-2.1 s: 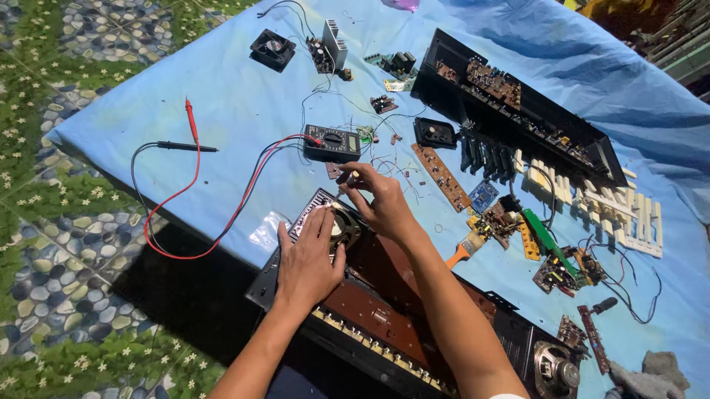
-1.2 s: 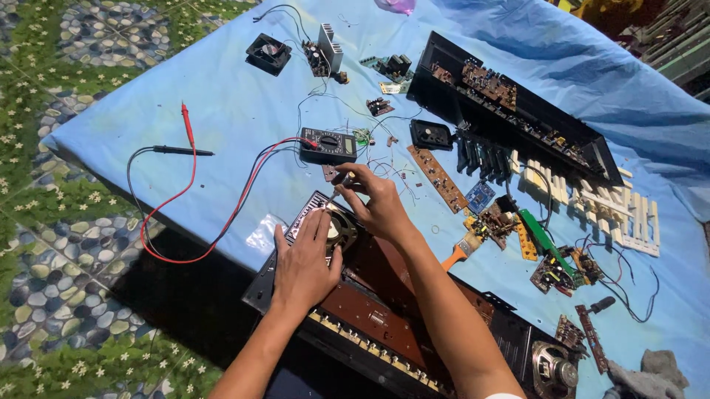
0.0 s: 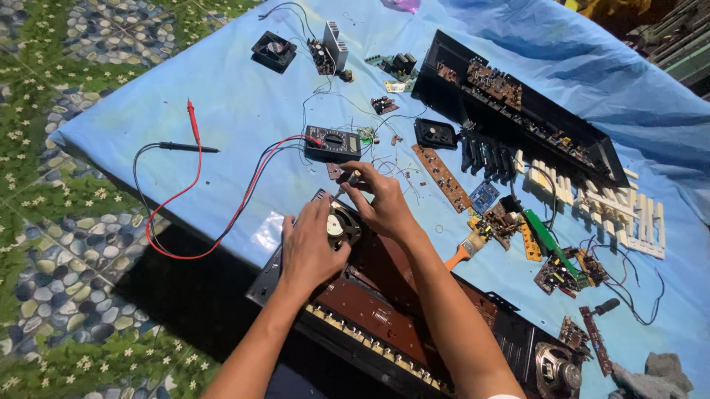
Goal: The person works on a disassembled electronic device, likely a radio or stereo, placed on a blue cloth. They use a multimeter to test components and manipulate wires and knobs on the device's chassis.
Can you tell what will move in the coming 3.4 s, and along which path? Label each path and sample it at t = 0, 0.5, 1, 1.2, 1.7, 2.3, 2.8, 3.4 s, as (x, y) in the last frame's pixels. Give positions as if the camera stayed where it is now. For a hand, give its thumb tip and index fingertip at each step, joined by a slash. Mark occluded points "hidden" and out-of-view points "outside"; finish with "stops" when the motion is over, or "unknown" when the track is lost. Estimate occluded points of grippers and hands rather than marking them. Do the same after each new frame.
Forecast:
small dark-handled screwdriver: (351, 183) (355, 182) (352, 179) (350, 180) (347, 179) (332, 176) stops
left hand: (343, 244)/(328, 196) (348, 240)/(328, 204) (348, 241)/(328, 203) (348, 241)/(328, 203) (348, 241)/(328, 205) (340, 244)/(325, 216) (348, 241)/(327, 215) (345, 236)/(321, 213)
right hand: (345, 185)/(341, 165) (347, 185)/(345, 165) (348, 179)/(346, 158) (346, 179)/(344, 159) (343, 178)/(339, 158) (323, 176)/(315, 142) (328, 174)/(321, 140) (326, 172)/(321, 145)

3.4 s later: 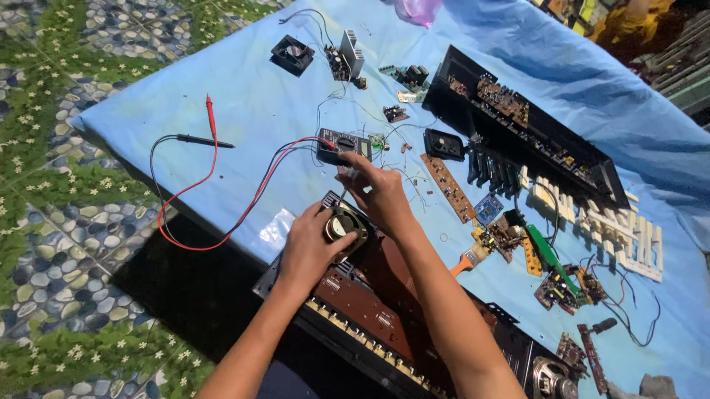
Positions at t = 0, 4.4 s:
right hand: (340, 176)/(338, 150) (350, 177)/(354, 148)

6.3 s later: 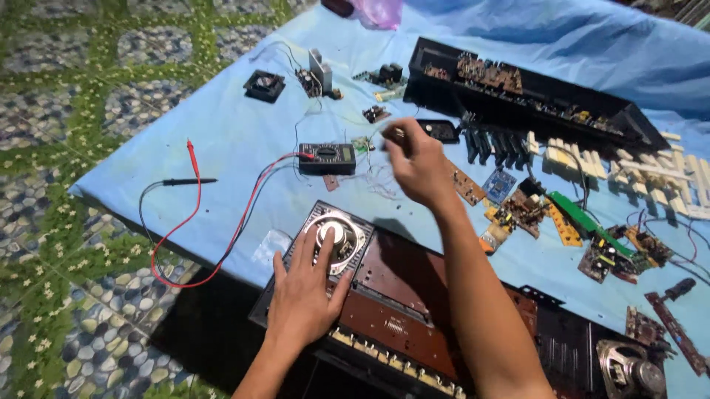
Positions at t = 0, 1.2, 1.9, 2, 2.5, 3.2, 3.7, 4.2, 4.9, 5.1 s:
small dark-handled screwdriver: (393, 134) (399, 188) (393, 187) (388, 189) (364, 214) (370, 210) (367, 215) (368, 214) (370, 208) (371, 206)
right hand: (386, 145)/(384, 134) (398, 199)/(402, 195) (390, 201)/(394, 196) (385, 208)/(385, 199) (364, 238)/(358, 231) (370, 235)/(366, 227) (364, 240)/(363, 235) (361, 237)/(365, 234) (357, 235)/(364, 229) (360, 234)/(367, 229)

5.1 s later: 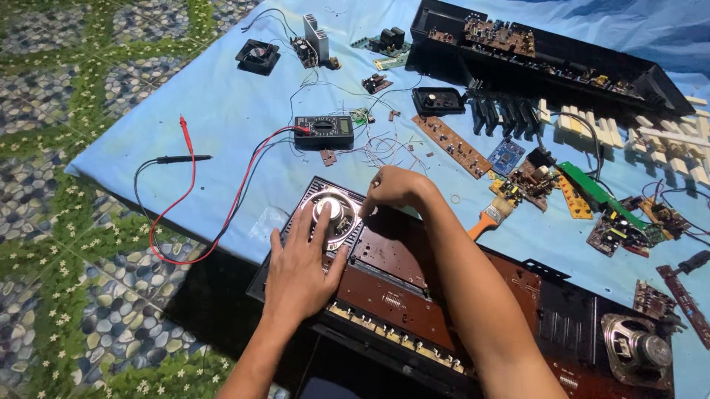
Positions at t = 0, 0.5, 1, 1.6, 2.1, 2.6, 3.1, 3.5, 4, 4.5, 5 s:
right hand: (363, 213)/(371, 209) (367, 204)/(370, 195) (373, 172)/(369, 162) (366, 177)/(362, 168) (368, 176)/(363, 167) (369, 176)/(367, 167) (374, 177)/(371, 167) (376, 176)/(373, 169) (375, 178)/(374, 171) (366, 177)/(359, 160) (357, 182)/(347, 154)

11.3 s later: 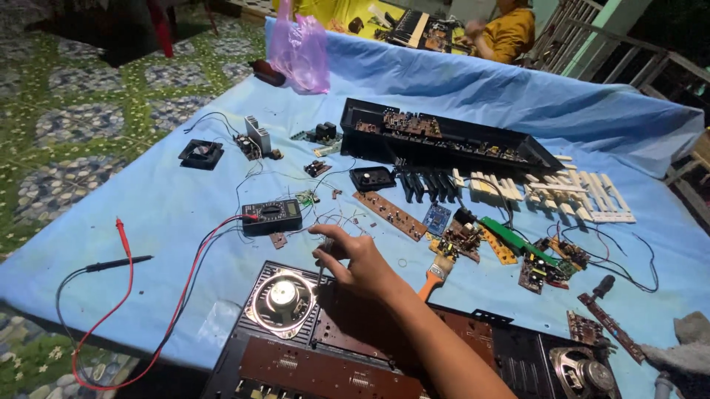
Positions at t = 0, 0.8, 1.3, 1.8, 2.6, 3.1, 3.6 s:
small dark-handled screwdriver: (326, 250) (323, 256) (318, 261) (312, 261) (368, 216) (361, 238) (364, 248)
right hand: (317, 250)/(310, 227) (309, 257)/(301, 234) (309, 265)/(299, 232) (305, 271)/(294, 238) (370, 208)/(367, 205) (355, 247)/(356, 235) (360, 259)/(358, 248)

